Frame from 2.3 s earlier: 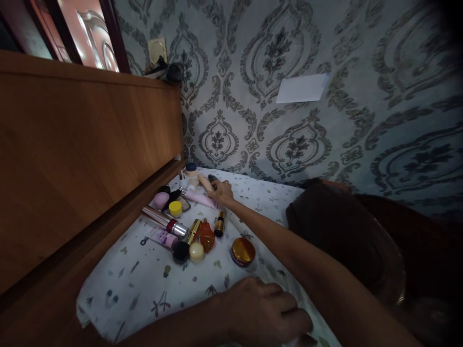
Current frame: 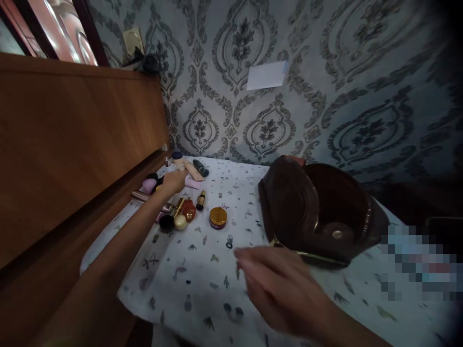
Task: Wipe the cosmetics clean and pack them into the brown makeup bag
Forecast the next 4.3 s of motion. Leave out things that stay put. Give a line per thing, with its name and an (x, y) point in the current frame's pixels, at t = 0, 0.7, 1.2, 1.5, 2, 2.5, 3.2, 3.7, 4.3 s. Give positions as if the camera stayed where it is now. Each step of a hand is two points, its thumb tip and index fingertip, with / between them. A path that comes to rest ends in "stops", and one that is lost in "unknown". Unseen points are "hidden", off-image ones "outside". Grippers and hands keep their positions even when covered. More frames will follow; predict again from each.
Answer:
white wipe: hidden (203, 199) (226, 248) (228, 250) hidden hidden hidden (159, 154) (164, 154)
left hand: (182, 180)/(186, 176) (211, 196)/(209, 190) (230, 242)/(228, 239) (231, 247)/(231, 240) (198, 199)/(201, 193) (191, 184)/(192, 182) (183, 175)/(193, 170) (163, 154)/(162, 151) (165, 156)/(166, 152)
right hand: (248, 275)/(235, 259) (459, 272)/outside (417, 268)/(445, 252) (413, 265)/(447, 254) (310, 279)/(298, 273) (235, 214)/(233, 211) (235, 218)/(231, 215) stops

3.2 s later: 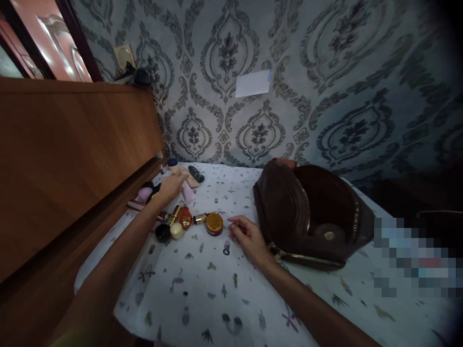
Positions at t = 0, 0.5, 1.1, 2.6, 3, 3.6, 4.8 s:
white wipe: hidden (153, 163) (158, 163) (145, 168) (143, 181) (138, 206) (140, 205)
slim black tube with silver end: hidden hidden hidden (147, 176) (166, 198) (168, 203) (168, 203)
brown tube with silver cap: (141, 207) (141, 207) (141, 207) (141, 207) (141, 207) (148, 209) (134, 233)
left hand: (178, 183)/(187, 177) (157, 163)/(156, 160) (160, 165)/(161, 161) (160, 176)/(156, 172) (167, 194)/(171, 187) (141, 214)/(144, 206) (138, 214)/(144, 208)
right hand: (230, 225)/(227, 222) (228, 225)/(225, 222) (228, 224)/(226, 224) (227, 226)/(225, 224) (226, 226)/(225, 225) (221, 233)/(218, 220) (220, 235)/(216, 219)

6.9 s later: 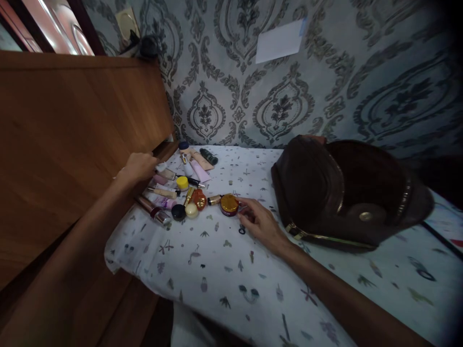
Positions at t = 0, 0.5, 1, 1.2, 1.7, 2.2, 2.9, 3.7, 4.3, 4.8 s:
white wipe: hidden (184, 203) (169, 183) (164, 176) (152, 161) (232, 198) (224, 215) (230, 225) (257, 226) (229, 201)
round pink jar: (159, 177) (159, 177) (159, 177) (159, 174) (159, 168) (244, 198) (237, 214) (240, 222) (242, 216) (240, 211)
foundation bottle with black cap: hidden (204, 205) (214, 180) (218, 182) stops
left hand: (155, 170)/(156, 167) (190, 209)/(189, 201) (208, 177)/(202, 176) (172, 170)/(167, 168) (167, 166)/(159, 167) (248, 209)/(240, 188) (223, 186)/(231, 196) (234, 206)/(240, 202) (253, 234)/(262, 216) (248, 227)/(232, 189)
right hand: (240, 213)/(234, 199) (239, 214)/(234, 199) (240, 213)/(234, 200) (239, 213)/(234, 199) (240, 213)/(234, 199) (251, 201)/(241, 200) (238, 227)/(236, 203) (232, 232)/(233, 210) (238, 226)/(238, 214) (248, 208)/(235, 209)

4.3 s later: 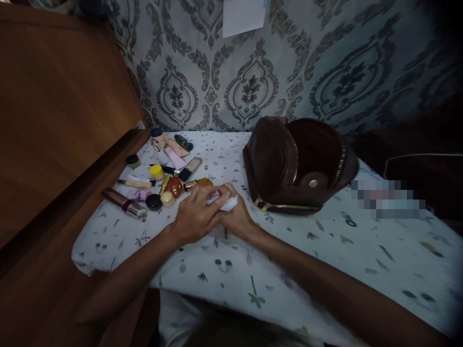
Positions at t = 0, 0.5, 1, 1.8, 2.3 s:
white wipe: (226, 203) (200, 183) (201, 185) (193, 202) (109, 176)
round pink jar: (214, 197) (210, 191) (207, 193) (205, 198) (208, 190)
left hand: (223, 211)/(231, 194) (219, 206)/(202, 171) (209, 199)/(206, 179) (192, 183)/(187, 198) (84, 148)/(105, 163)
right hand: (211, 206)/(211, 195) (216, 187)/(205, 191) (212, 191)/(207, 188) (209, 191)/(203, 193) (212, 190)/(213, 185)

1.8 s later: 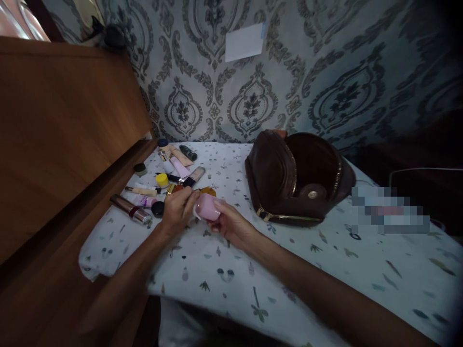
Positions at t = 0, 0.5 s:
white wipe: (196, 209) (119, 184)
left hand: (196, 191)/(191, 206) (100, 158)/(116, 171)
right hand: (212, 200)/(206, 201) (215, 199)/(215, 194)

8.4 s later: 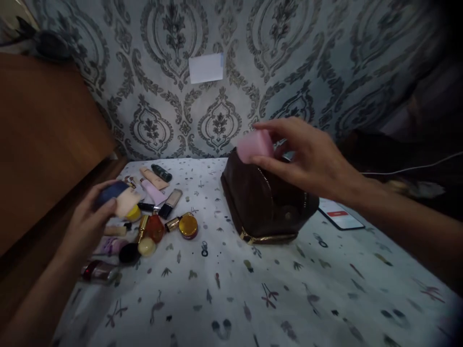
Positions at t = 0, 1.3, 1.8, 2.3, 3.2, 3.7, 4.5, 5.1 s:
white wipe: (116, 201) (116, 201) (105, 211) (207, 256) (201, 240) (185, 225) (194, 207) (214, 232)
round pink jar: (255, 147) (196, 201) stops
cream jar with blue lid: (119, 199) (185, 251) (190, 252) (199, 248) (218, 241) (205, 244) (212, 232) (231, 231)
left hand: (120, 195)/(118, 181) (160, 234)/(170, 225) (110, 212)/(107, 203) (190, 271)/(189, 275) (206, 266)/(199, 245) (193, 229)/(197, 218) (205, 216)/(205, 214) (218, 246)/(222, 218)
right hand: (252, 158)/(248, 131) (190, 257)/(183, 240) (198, 247)/(185, 252) (187, 278)/(189, 254) (212, 247)/(204, 226) (208, 253)/(202, 229) (224, 239)/(213, 224) (223, 249)/(216, 229)

